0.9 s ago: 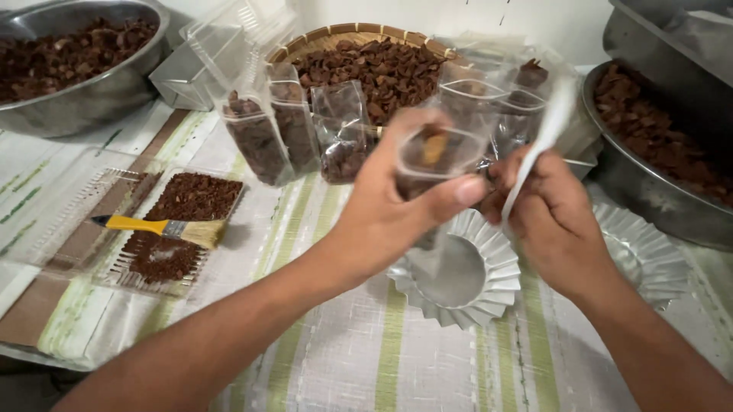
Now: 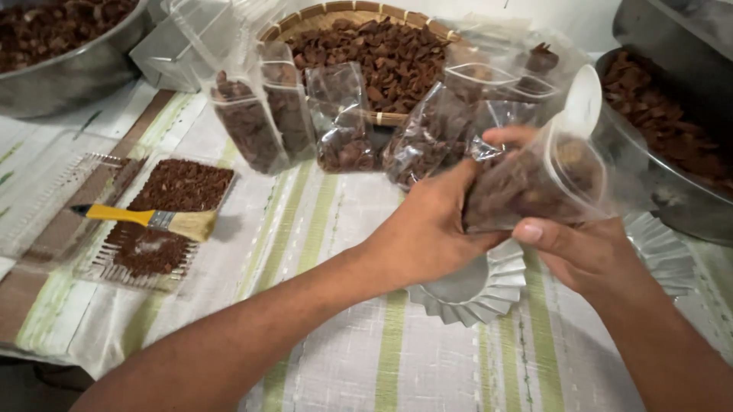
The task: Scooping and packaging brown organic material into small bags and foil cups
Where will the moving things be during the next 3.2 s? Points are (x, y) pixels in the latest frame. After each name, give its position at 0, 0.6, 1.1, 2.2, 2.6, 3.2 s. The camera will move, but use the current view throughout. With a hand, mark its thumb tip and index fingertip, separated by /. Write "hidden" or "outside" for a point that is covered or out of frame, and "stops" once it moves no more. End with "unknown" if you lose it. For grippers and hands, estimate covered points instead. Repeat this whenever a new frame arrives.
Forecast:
clear zip bag of brown chips: (536, 185) (536, 188) (527, 194) (521, 205) (544, 182) (521, 185)
white plastic spoon: (576, 118) (589, 114) (575, 128) (577, 123) (602, 103) (574, 94)
left hand: (504, 232)/(487, 194) (517, 282)/(495, 171) (520, 274)/(504, 168) (504, 253)/(506, 201) (508, 268)/(491, 190) (513, 253)/(522, 192)
right hand: (518, 224)/(518, 148) (528, 218)/(513, 153) (519, 230)/(495, 165) (540, 208)/(511, 143) (532, 216)/(535, 147) (557, 163)/(558, 93)

